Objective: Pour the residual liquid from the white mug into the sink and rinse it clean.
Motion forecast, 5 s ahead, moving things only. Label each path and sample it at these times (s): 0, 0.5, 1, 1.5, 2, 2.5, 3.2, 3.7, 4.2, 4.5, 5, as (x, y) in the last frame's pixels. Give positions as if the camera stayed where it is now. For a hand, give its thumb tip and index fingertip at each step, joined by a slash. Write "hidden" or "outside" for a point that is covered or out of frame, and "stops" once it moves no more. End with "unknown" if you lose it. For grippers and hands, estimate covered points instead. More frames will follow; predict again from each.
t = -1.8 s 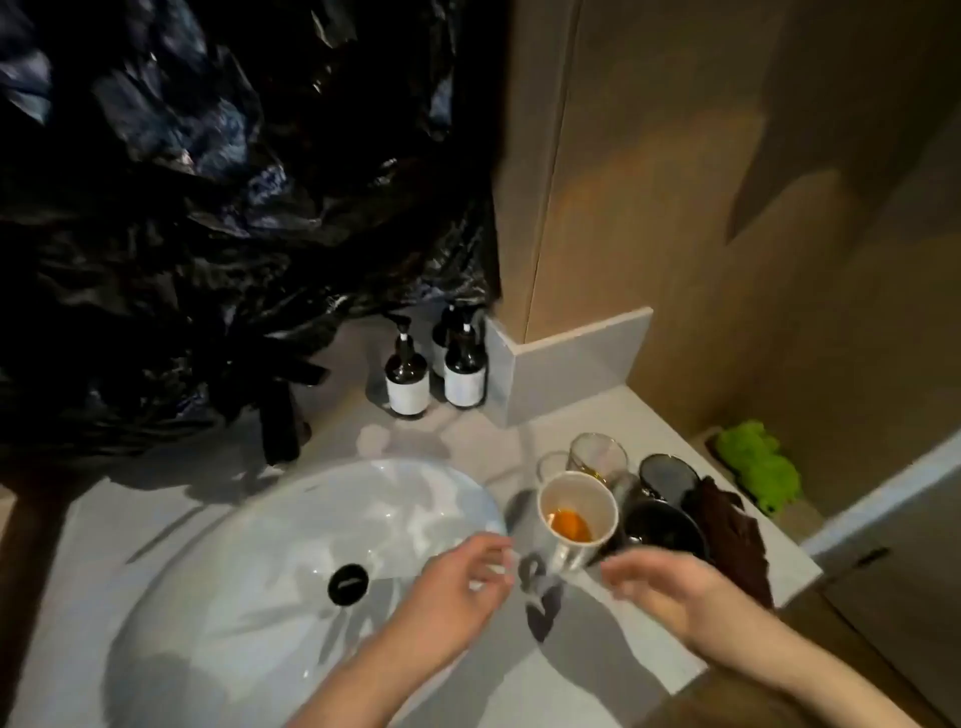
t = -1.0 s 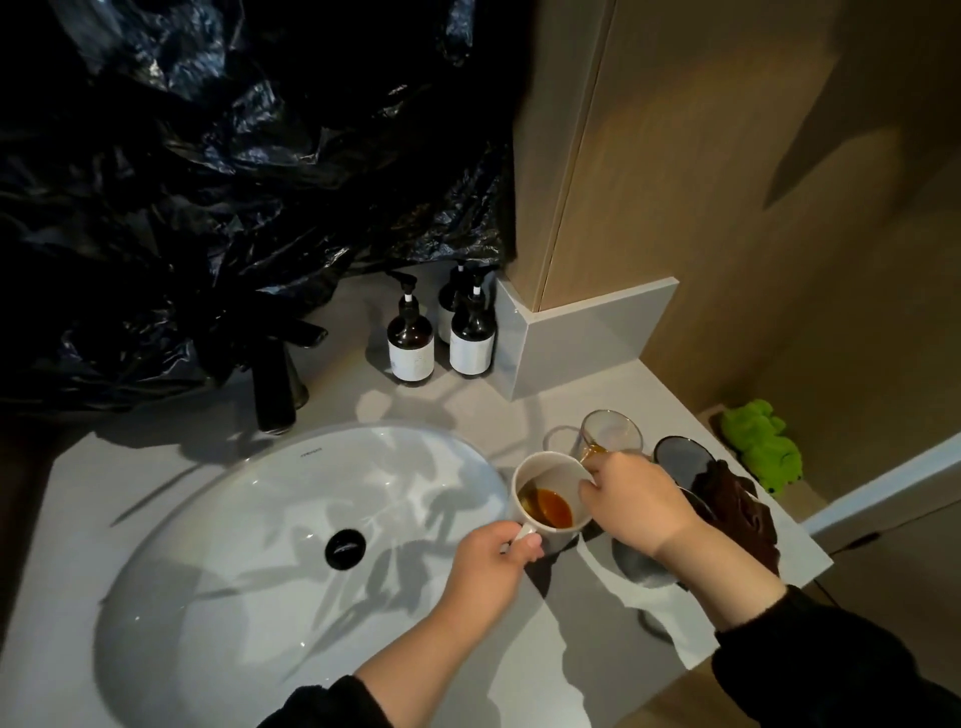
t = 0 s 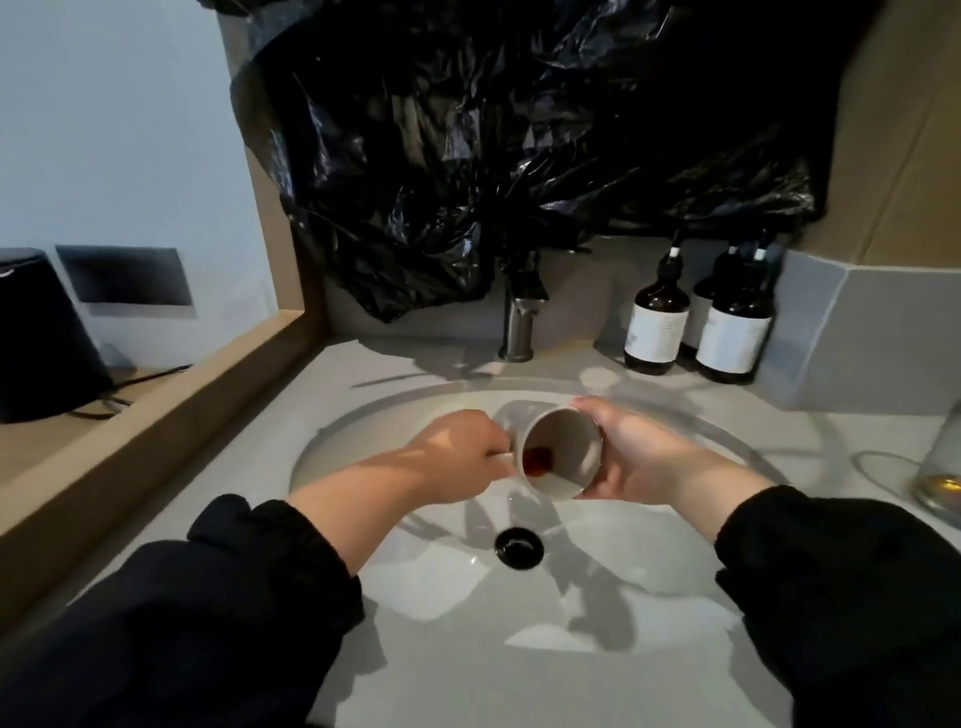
white mug: (557, 449) (545, 406) (551, 433) (512, 405) (508, 406) (506, 402) (506, 405) (508, 409) (525, 388) (543, 392) (561, 386)
left hand: (515, 459)/(504, 472) (449, 444)/(469, 444) (511, 438)/(494, 463) (479, 373)/(485, 399) (472, 378)/(474, 394) (464, 382)/(462, 394) (466, 378)/(465, 393) (468, 382)/(468, 396) (471, 376)/(474, 385) (497, 377)/(507, 385) (510, 387)/(515, 382)
right hand: (560, 405)/(551, 422) (548, 407)/(557, 387) (579, 381)/(547, 434) (577, 267)/(586, 254) (568, 245)/(558, 239) (570, 244)/(558, 237) (568, 234)/(556, 231) (567, 227)/(567, 210) (520, 399)/(530, 395) (541, 387)/(544, 401) (562, 393)/(566, 393)

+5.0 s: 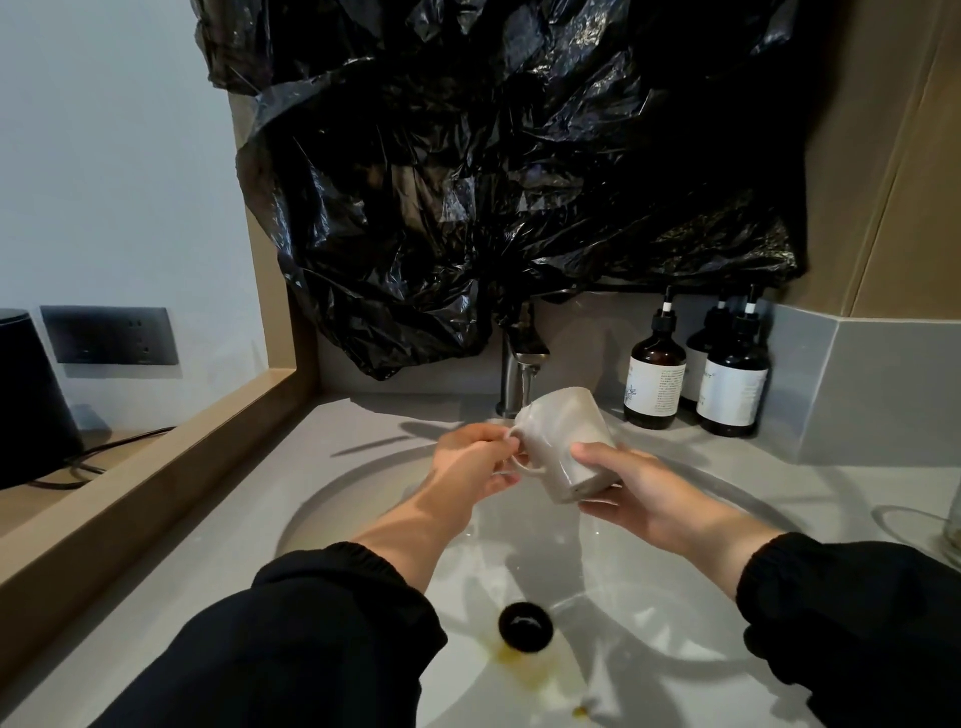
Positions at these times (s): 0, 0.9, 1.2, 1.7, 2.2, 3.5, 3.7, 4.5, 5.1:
white mug: (565, 444) (521, 466) (524, 461) (521, 456) (533, 454) (527, 462) (531, 462) (536, 445) (546, 460)
left hand: (512, 447)/(517, 441) (492, 430)/(499, 434) (494, 429)/(502, 434) (498, 433)/(504, 433) (503, 438)/(509, 440) (511, 450)/(512, 443) (512, 446)/(518, 445) (512, 441)/(519, 464) (508, 438)/(516, 467)
right hand: (567, 452)/(569, 452) (516, 488)/(559, 412) (527, 456)/(540, 469) (518, 503)/(536, 415) (538, 447)/(549, 455) (525, 522)/(541, 427) (537, 473)/(549, 446) (523, 486)/(557, 428) (569, 426)/(551, 439)

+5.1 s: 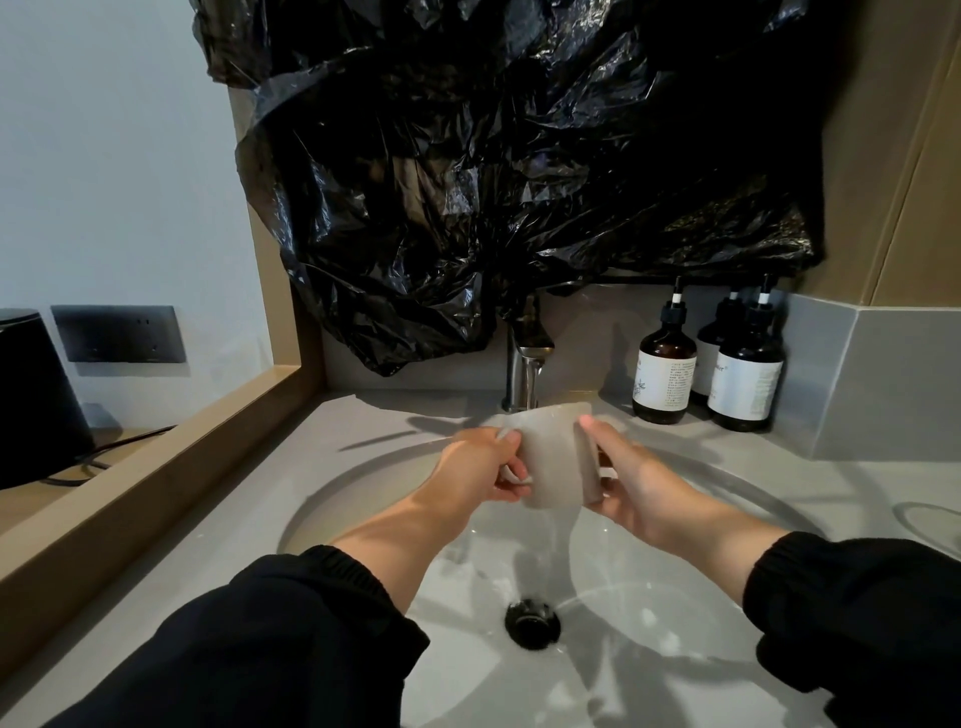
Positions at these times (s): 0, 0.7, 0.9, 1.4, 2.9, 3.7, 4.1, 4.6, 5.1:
white mug: (551, 456) (534, 438) (525, 443) (523, 459) (532, 441) (547, 448) (550, 456) (569, 446) (525, 446)
left hand: (512, 433)/(520, 463) (483, 455)/(503, 445) (505, 436)/(514, 455) (491, 432)/(500, 452) (506, 431)/(511, 416) (492, 417)/(509, 455) (501, 407)/(513, 432) (512, 409)/(528, 420) (487, 414)/(486, 464)
right hand: (575, 421)/(557, 434) (553, 428)/(551, 426) (544, 442)/(540, 423) (539, 456)/(530, 474) (529, 497)/(550, 386) (565, 430)/(561, 459) (575, 425)/(552, 495) (599, 415)/(571, 467) (552, 414)/(538, 447)

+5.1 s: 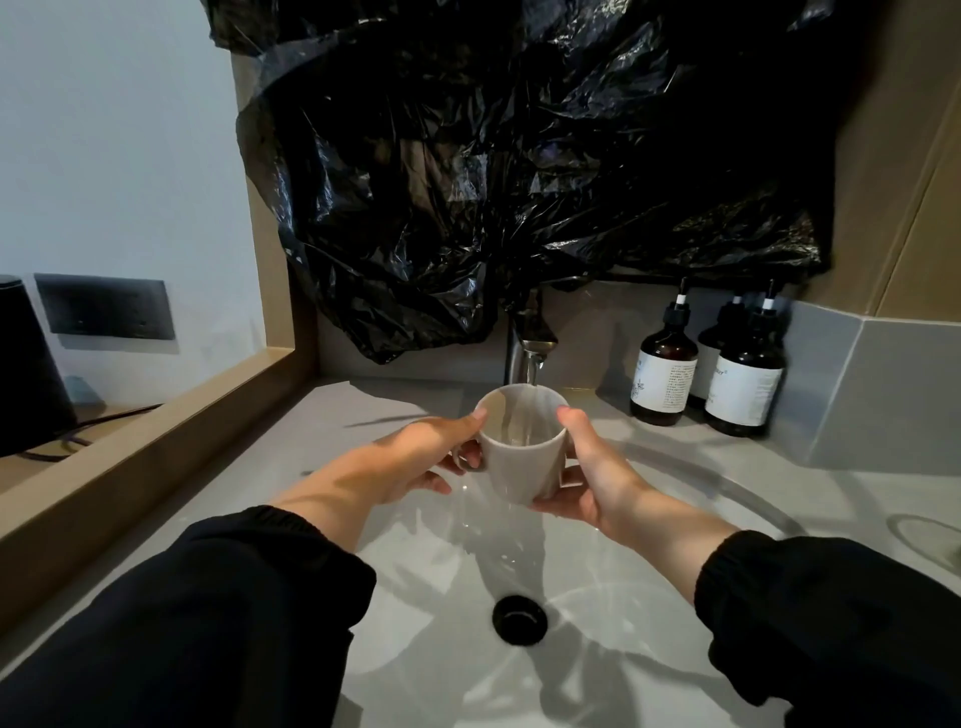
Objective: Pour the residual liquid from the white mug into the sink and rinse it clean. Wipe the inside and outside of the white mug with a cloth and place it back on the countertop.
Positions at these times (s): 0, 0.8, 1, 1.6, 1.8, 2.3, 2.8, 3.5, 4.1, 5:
white mug: (522, 441) (560, 473) (571, 468) (584, 434) (573, 446) (522, 439) (549, 429) (534, 444) (561, 460) (540, 474)
left hand: (485, 406)/(482, 457) (530, 467)/(506, 487) (544, 485)/(518, 482) (523, 434)/(524, 388) (513, 438)/(522, 468) (472, 416)/(477, 454) (492, 418)/(511, 483) (470, 440)/(491, 438) (519, 418)/(517, 448) (488, 500)/(508, 506)
right hand: (552, 410)/(535, 442) (572, 407)/(533, 449) (557, 431)/(541, 454) (579, 418)/(571, 410) (554, 446)/(573, 409) (505, 427)/(526, 421) (524, 452)/(563, 372) (537, 519)/(548, 388) (546, 472)/(569, 405) (569, 330)/(575, 285)

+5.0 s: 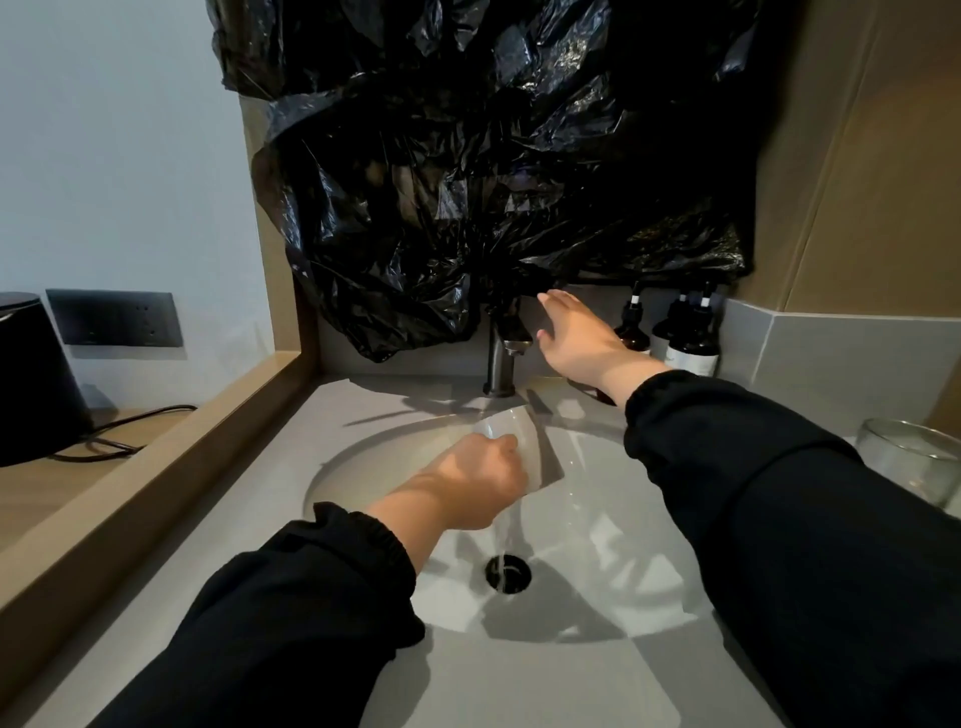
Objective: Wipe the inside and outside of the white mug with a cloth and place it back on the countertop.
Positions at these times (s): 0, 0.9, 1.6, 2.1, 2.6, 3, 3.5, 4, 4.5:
white mug: (520, 449) (775, 472) (708, 473) (533, 476) (518, 477) (513, 488) (501, 460) (502, 463) (507, 468)
dark brown cloth: hidden outside outside (592, 423) (526, 445) (529, 460) (521, 476) (537, 478) (576, 447)
left hand: (479, 471)/(495, 476) (731, 443)/(748, 473) (668, 434)/(666, 455) (502, 439)/(502, 461) (489, 431)/(488, 450) (493, 438)/(494, 460) (474, 432)/(474, 449) (458, 433)/(458, 447) (460, 434)/(459, 450)
right hand: (540, 329)/(544, 291) outside outside (582, 437)/(571, 385) (528, 464)/(516, 432) (529, 480)/(512, 456) (528, 496)/(511, 481) (539, 485)/(515, 467) (564, 437)/(552, 407)

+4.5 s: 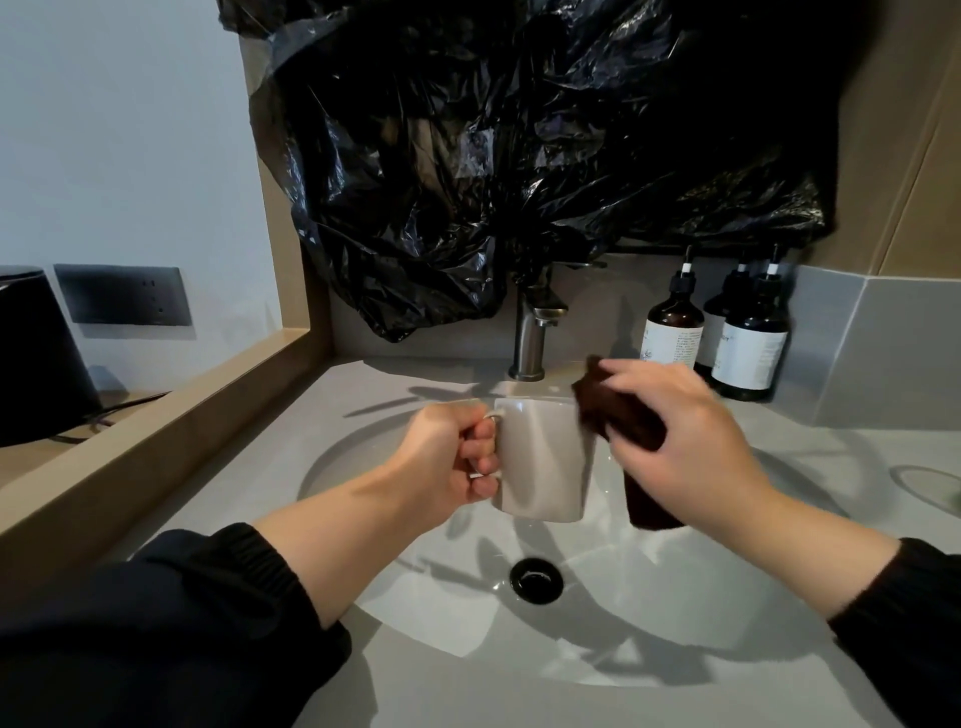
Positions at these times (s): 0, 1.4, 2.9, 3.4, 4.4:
white mug: (539, 458) (571, 475) (527, 425) (528, 431) (565, 485)
dark brown cloth: (628, 431) (681, 413) (611, 452) (568, 435) (733, 525)
left hand: (483, 418)/(480, 434) (541, 393)/(573, 442) (482, 376)/(542, 405) (497, 384)/(556, 414) (545, 420)/(574, 471)
right hand: (609, 421)/(593, 385) (621, 366)/(625, 363) (588, 428)/(569, 389) (564, 450)/(543, 424) (602, 495)/(580, 470)

